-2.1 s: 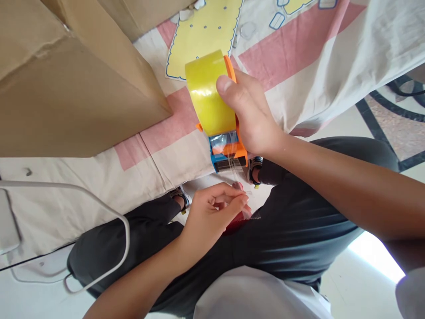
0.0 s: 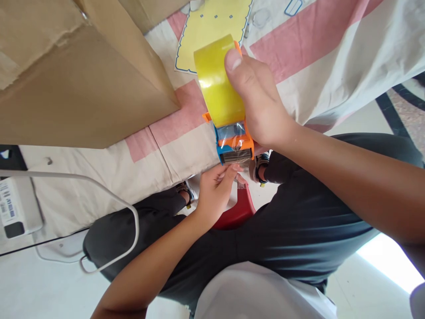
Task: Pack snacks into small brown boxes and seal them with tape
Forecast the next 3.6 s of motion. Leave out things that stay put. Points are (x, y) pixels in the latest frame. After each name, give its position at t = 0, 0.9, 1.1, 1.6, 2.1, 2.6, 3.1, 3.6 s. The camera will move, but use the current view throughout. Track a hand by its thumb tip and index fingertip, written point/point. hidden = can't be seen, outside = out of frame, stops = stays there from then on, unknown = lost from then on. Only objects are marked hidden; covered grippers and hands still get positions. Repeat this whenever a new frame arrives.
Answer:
orange and blue tape dispenser with yellow tape roll: (224, 97) (223, 93) (223, 94) (225, 94) (225, 94) (223, 94) (228, 89) (233, 89)
left hand: (241, 161)/(245, 172) (241, 158)/(243, 173) (239, 159)/(242, 171) (236, 162)/(242, 171) (246, 160)/(239, 173) (250, 157)/(242, 173) (246, 160)/(238, 174) (244, 158)/(236, 176)
right hand: (223, 18)/(236, 90) (222, 19)/(241, 81) (221, 37)/(247, 80) (230, 39)/(245, 81) (230, 42)/(246, 80) (224, 40)/(242, 79) (227, 33)/(244, 79) (223, 24)/(240, 80)

